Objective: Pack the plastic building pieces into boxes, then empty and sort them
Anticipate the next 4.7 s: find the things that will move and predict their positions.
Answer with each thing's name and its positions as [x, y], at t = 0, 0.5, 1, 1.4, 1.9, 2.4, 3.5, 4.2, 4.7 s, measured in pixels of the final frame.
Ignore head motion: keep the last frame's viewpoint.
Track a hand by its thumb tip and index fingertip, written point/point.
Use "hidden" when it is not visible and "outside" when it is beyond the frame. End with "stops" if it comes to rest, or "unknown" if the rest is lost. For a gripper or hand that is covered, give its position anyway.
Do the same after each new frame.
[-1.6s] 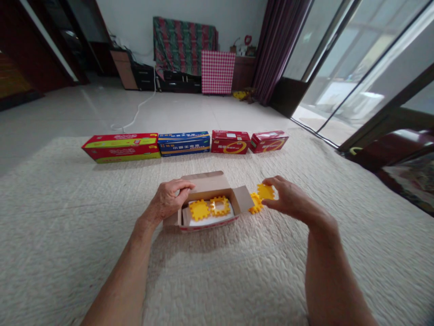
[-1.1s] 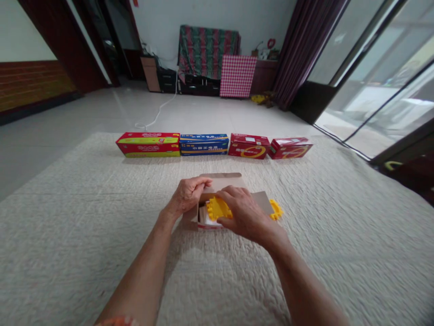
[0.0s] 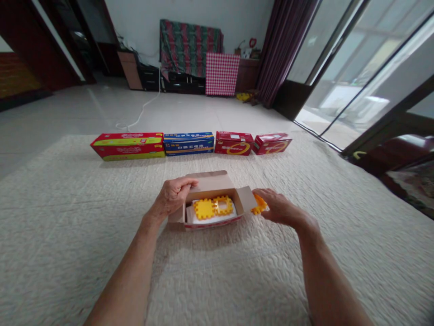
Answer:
yellow plastic frame tile: [260, 202] [269, 190] [226, 202] [223, 205] stops
solid yellow plastic tile: hidden [259, 204] [259, 204] [259, 204] [259, 204] [262, 201] [204, 210] stops
right hand: [267, 210]/[251, 196] [269, 196]/[263, 183] [230, 210]/[221, 195] [234, 205]/[226, 190] [268, 211]/[254, 193] [267, 208]/[261, 196] [218, 204]/[213, 191] [264, 211]/[254, 201] [258, 211]/[253, 201]

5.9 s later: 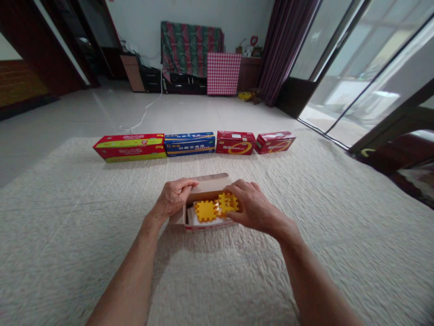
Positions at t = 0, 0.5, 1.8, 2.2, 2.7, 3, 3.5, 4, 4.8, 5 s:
recessed yellow plastic tile: [263, 205] [263, 205] [206, 209] stops
solid yellow plastic tile: hidden hidden [260, 208] [261, 209] [261, 209] [262, 207] [231, 203] [226, 205] stops
left hand: [190, 186]/[199, 185] [191, 187]/[199, 185] [189, 186]/[199, 184] [189, 186]/[199, 185] [190, 187]/[199, 185] [190, 187]/[199, 185] [189, 186]/[199, 185] [181, 180]/[189, 176] [169, 203]/[165, 190] [174, 207]/[166, 191]
right hand: [230, 211]/[225, 196] [273, 204]/[260, 190] [207, 219]/[203, 201] [222, 199]/[220, 189] [271, 214]/[251, 200] [264, 210]/[255, 202] [234, 210]/[225, 196] [248, 191]/[248, 174] [258, 206]/[255, 191] [247, 205]/[246, 192]

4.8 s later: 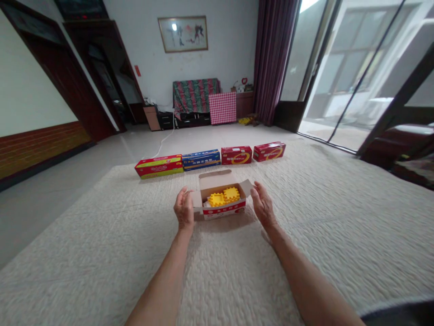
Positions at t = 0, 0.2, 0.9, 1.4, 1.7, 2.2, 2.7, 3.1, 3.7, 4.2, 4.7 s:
red and white cardboard box: [222, 201] [223, 201] [208, 206] stops
left hand: [190, 194]/[187, 188] [194, 197]/[187, 189] [187, 198]/[187, 194] [191, 201]/[184, 185] [190, 200]/[185, 185] [191, 198]/[192, 195] [182, 201]/[184, 194] [188, 207]/[191, 200] [189, 208]/[192, 202] [191, 206]/[194, 206] [190, 205]/[192, 205]
right hand: [253, 189]/[252, 183] [246, 190]/[245, 184] [228, 203]/[226, 194] [229, 200]/[225, 197] [229, 200]/[225, 197] [229, 200]/[231, 185] [228, 205]/[223, 192] [227, 201]/[222, 193] [227, 201]/[222, 196] [226, 201]/[222, 200] [225, 204]/[222, 200]

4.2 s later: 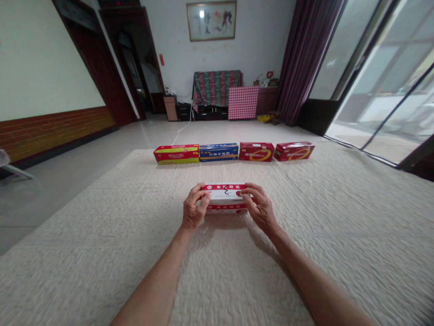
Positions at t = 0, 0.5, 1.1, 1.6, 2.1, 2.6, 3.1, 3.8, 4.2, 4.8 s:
red and white cardboard box: [225, 198] [225, 198] [225, 197] [228, 196] [229, 195] [230, 194] [229, 194] [232, 194] [244, 193] [239, 180]
left hand: [208, 196]/[210, 196] [207, 194]/[208, 195] [206, 193]/[206, 185] [210, 195]/[210, 186] [211, 195]/[210, 186] [211, 195]/[210, 186] [212, 197]/[213, 188] [214, 197]/[215, 192] [228, 198]/[228, 191] [224, 180]/[225, 176]
right hand: [245, 195]/[241, 194] [244, 199]/[240, 194] [241, 202]/[241, 194] [247, 202]/[246, 193] [248, 198]/[246, 193] [248, 198]/[245, 191] [249, 201]/[246, 192] [254, 201]/[249, 194] [268, 195]/[264, 190] [254, 182]/[252, 175]

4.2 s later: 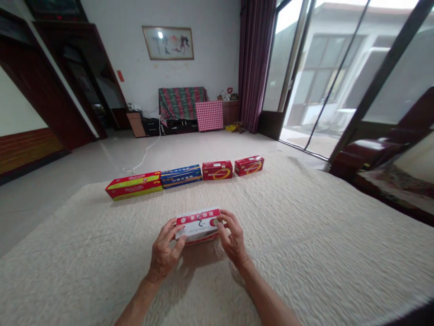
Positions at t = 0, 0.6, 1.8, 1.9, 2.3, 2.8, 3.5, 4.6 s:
red and white cardboard box: [199, 226] [194, 207] [187, 200] [187, 200] [187, 200] [187, 199] stops
left hand: [183, 236]/[183, 227] [182, 213]/[183, 208] [180, 210]/[187, 199] [180, 210]/[187, 199] [179, 211]/[186, 199] [180, 205]/[186, 197] [174, 191]/[176, 188] [169, 197]/[175, 191]
right hand: [220, 224]/[216, 220] [211, 210]/[208, 202] [205, 204]/[196, 198] [205, 204]/[196, 199] [203, 203]/[198, 201] [204, 198]/[201, 201] [201, 179]/[203, 174] [197, 193]/[192, 189]

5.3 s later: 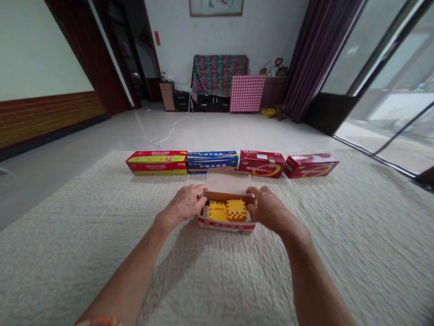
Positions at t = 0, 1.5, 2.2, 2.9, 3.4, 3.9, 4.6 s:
red and white cardboard box: [227, 210] [225, 214] [226, 214] [229, 215] [236, 213] stops
solid yellow plastic tile: [236, 207] [236, 207] [236, 207] [236, 207] [236, 207] [236, 207] [246, 220]
stack of yellow plastic tiles: [218, 215] [222, 215] [223, 215] [199, 203] [163, 223] stops
left hand: [203, 196]/[209, 189] [207, 198]/[214, 189] [204, 199]/[212, 189] [172, 173]/[175, 167] [218, 198]/[225, 194] [244, 220]/[254, 220] [240, 223]/[247, 220]
right hand: [253, 205]/[246, 195] [231, 215]/[213, 203] [229, 218]/[221, 209] [201, 206]/[200, 200] [264, 181]/[264, 179] [269, 186]/[264, 182] [258, 193]/[257, 189]

